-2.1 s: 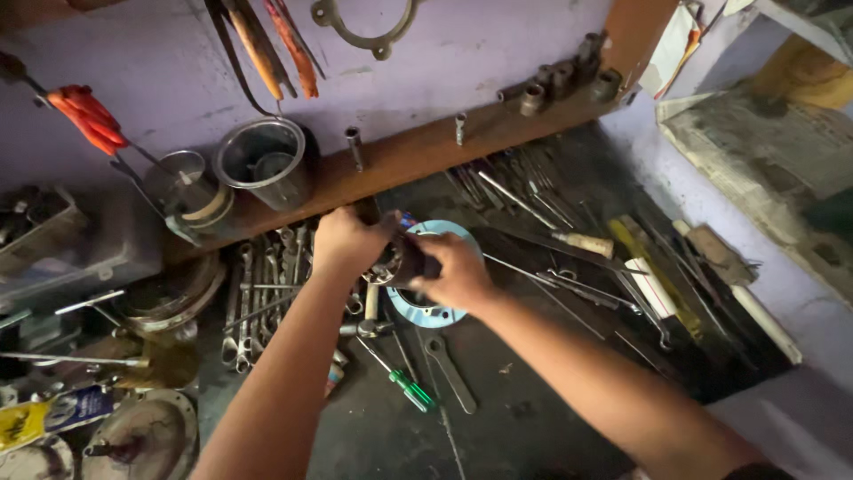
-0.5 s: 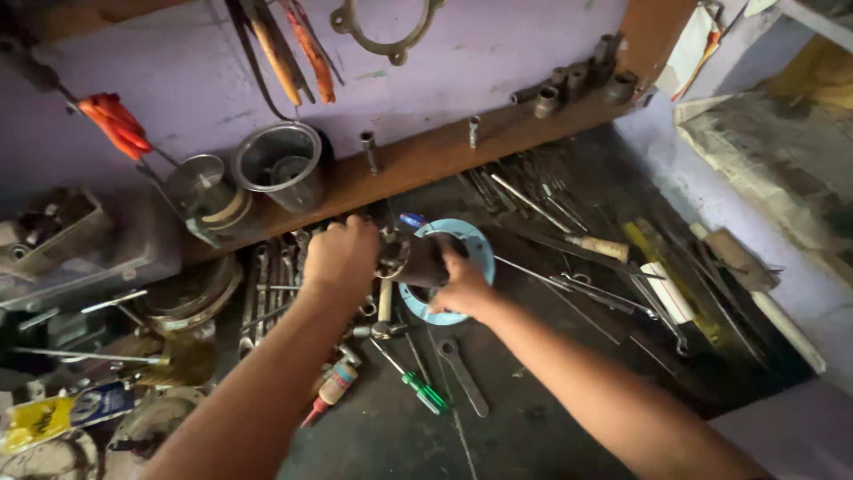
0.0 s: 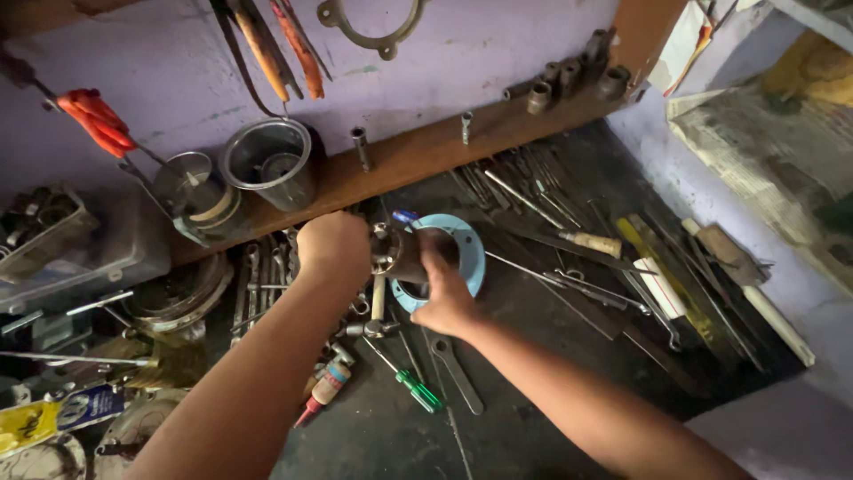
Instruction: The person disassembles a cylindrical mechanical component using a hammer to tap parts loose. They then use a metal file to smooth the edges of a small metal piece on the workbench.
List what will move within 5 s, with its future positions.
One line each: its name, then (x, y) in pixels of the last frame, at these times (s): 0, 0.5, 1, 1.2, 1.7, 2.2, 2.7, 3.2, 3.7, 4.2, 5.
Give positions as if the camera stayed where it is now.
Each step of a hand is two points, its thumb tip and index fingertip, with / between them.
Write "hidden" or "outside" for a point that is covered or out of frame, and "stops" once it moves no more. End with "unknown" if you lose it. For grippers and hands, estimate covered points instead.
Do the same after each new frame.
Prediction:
left hand: (354, 254)/(352, 250) (354, 247)/(350, 245) (356, 246)/(354, 237) (357, 254)/(355, 243) (346, 256)/(346, 256) (347, 253)/(344, 255) (346, 252)/(341, 250) (344, 274)/(340, 247) (351, 257)/(348, 260) (345, 240)/(341, 238) (347, 253)/(345, 257)
right hand: (411, 313)/(424, 232) (411, 313)/(413, 234) (406, 310)/(419, 230) (422, 311)/(429, 236) (414, 306)/(413, 231) (414, 306)/(424, 228) (411, 299)/(421, 232) (408, 307)/(424, 231) (401, 294)/(413, 237) stops

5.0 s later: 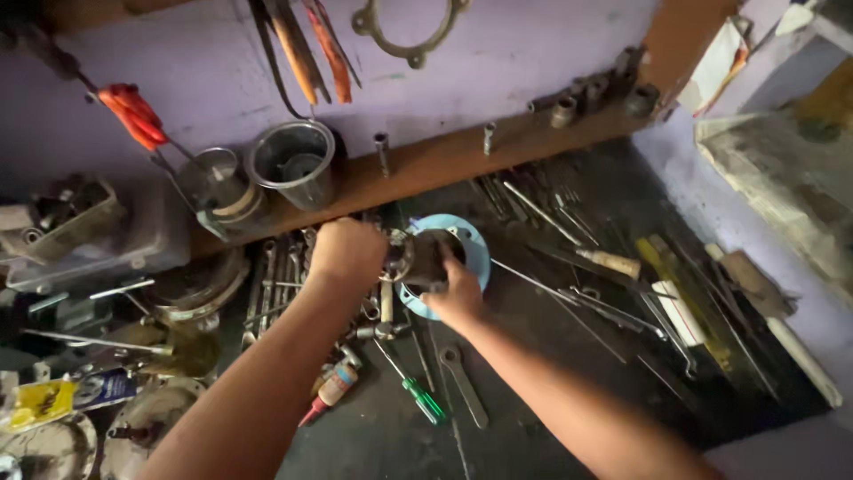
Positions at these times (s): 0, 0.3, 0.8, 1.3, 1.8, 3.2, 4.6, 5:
left hand: (365, 251)/(363, 255) (361, 239)/(358, 236) (357, 252)/(352, 231) (359, 257)/(355, 253) (355, 248)/(352, 254) (362, 247)/(361, 250) (379, 213)/(373, 203) (378, 217)/(367, 216)
right hand: (419, 293)/(439, 234) (417, 309)/(423, 242) (424, 297)/(437, 241) (417, 290)/(418, 231) (426, 294)/(434, 227) (417, 295)/(427, 233) (429, 254)/(429, 230) (425, 274)/(420, 230)

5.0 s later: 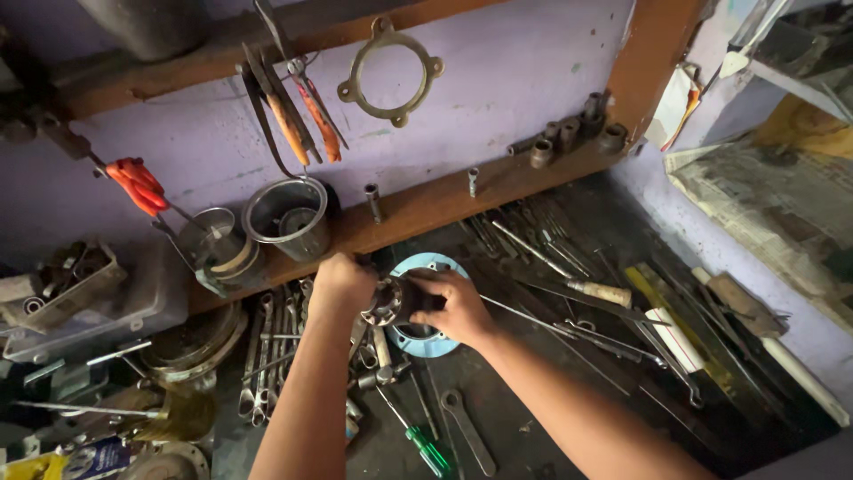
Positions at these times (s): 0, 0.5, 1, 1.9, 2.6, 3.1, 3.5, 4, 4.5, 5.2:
left hand: (368, 268)/(358, 268) (377, 252)/(380, 247) (336, 220)/(379, 221) (373, 234)/(382, 236) (392, 249)/(387, 251) (394, 252)/(389, 254) (402, 258)/(399, 254) (406, 272)/(409, 259) stops
right hand: (415, 322)/(409, 279) (424, 320)/(413, 271) (406, 337)/(404, 265) (397, 339)/(400, 268) (401, 326)/(398, 266) (409, 325)/(389, 287) (413, 325)/(397, 272) (415, 327)/(406, 274) (413, 328)/(404, 278) (406, 318)/(397, 285)

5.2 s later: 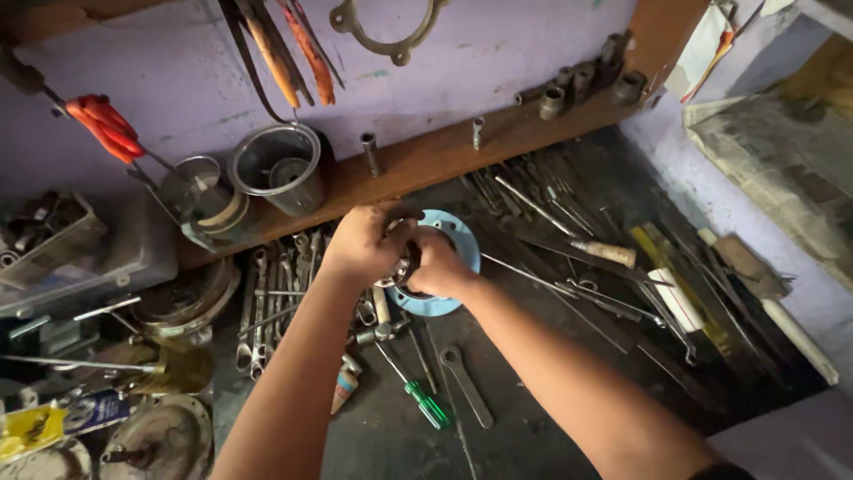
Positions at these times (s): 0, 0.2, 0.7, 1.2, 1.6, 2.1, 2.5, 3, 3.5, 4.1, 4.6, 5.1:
small flat brown metal piece: hidden hidden hidden (508, 251) (509, 252) (424, 245) (419, 236) (416, 231) (440, 248) (448, 260) (440, 255) (440, 251)
left hand: (409, 228)/(414, 217) (406, 229)/(413, 215) (401, 219)/(396, 196) (396, 247)/(382, 230) (347, 251)/(341, 256) (385, 225)/(360, 217) (399, 216)/(396, 206) (397, 222)/(395, 193) (395, 223)/(399, 206) (383, 211)/(360, 228) (404, 226)/(379, 216) (404, 246)/(389, 245)
right hand: (408, 277)/(398, 244) (415, 275)/(399, 238) (450, 268)/(436, 240) (517, 255)/(514, 246) (512, 246)/(522, 237) (422, 258)/(421, 239) (421, 246)/(416, 235) (412, 238)/(411, 229) (433, 247)/(430, 232) (436, 256)/(440, 251) (432, 250)/(436, 242) (429, 247)/(426, 237)

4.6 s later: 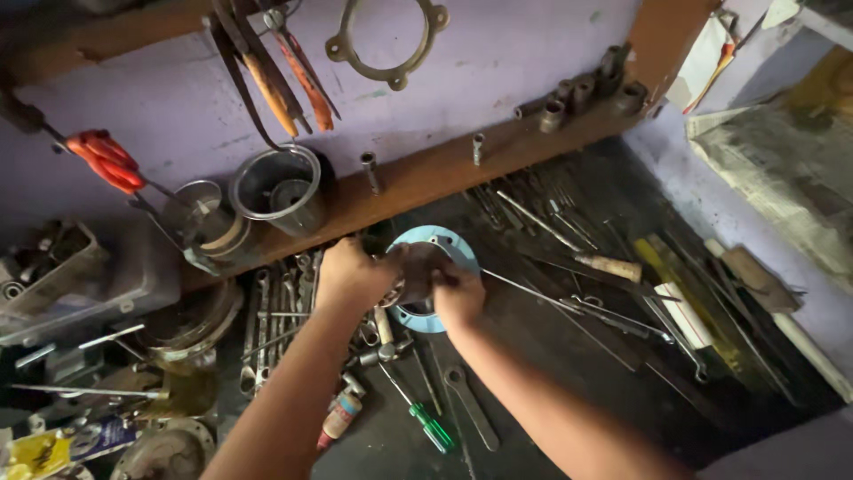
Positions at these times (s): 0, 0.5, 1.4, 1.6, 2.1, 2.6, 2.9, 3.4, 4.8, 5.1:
small flat brown metal piece: (440, 275) (440, 272) (438, 271) (440, 274) (409, 271) (417, 262) (404, 258) (417, 259) (429, 264) (429, 263)
left hand: (401, 250)/(377, 239) (401, 270)/(388, 268) (403, 244)/(376, 262) (404, 273)/(405, 257) (381, 284)/(393, 256) (394, 294)/(393, 272) (388, 257)/(355, 261) (391, 277)/(397, 257) (386, 253)/(361, 258) (383, 262)/(364, 260)
right hand: (432, 270)/(436, 261) (429, 267)/(426, 258) (427, 270)/(426, 255) (436, 269)/(441, 261) (420, 272)/(419, 258) (419, 267)/(416, 254) (414, 261)/(408, 248) (425, 267)/(425, 256) (417, 262)/(414, 252) (420, 264)/(417, 253)

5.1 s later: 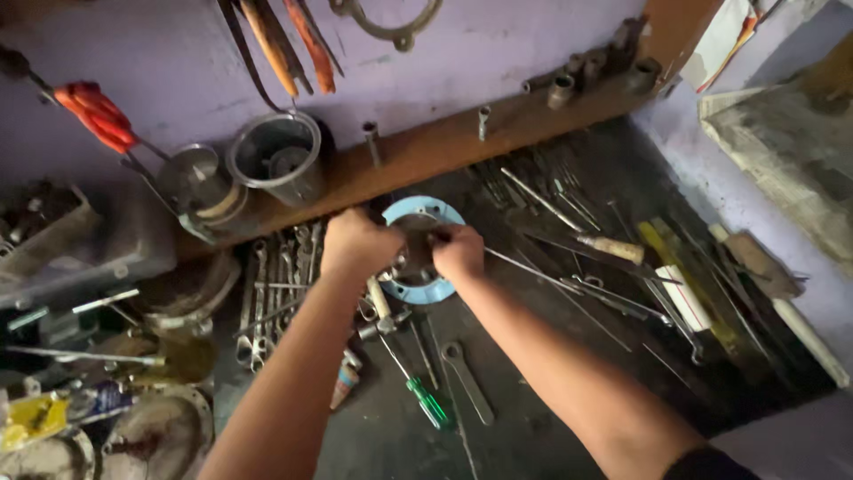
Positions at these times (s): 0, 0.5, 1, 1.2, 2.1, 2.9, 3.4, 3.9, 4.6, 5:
dark cylindrical component with blue flange: (411, 248) (413, 249) (412, 250) (411, 247) (440, 263) (464, 226) (473, 241) (456, 242) (468, 245) (469, 244)
small flat brown metal piece: (435, 236) (427, 229) (443, 232) (475, 226) (514, 252) (528, 251) (545, 213) (477, 220) stops
left hand: (390, 232)/(369, 229) (390, 229)/(378, 222) (401, 247)/(373, 241) (412, 245)/(379, 244) (420, 244)/(405, 209) (517, 222)/(517, 219) (462, 215)/(438, 198) (447, 229)/(436, 206) (433, 164)/(429, 184) (430, 166)/(429, 190)
right hand: (426, 236)/(423, 225) (422, 233)/(415, 220) (441, 234)/(441, 224) (471, 222)/(473, 223) (513, 251)/(517, 243) (518, 244)/(523, 250) (529, 207)/(535, 204) (470, 219)/(471, 211) (479, 221)/(479, 212) (481, 225)/(480, 218)

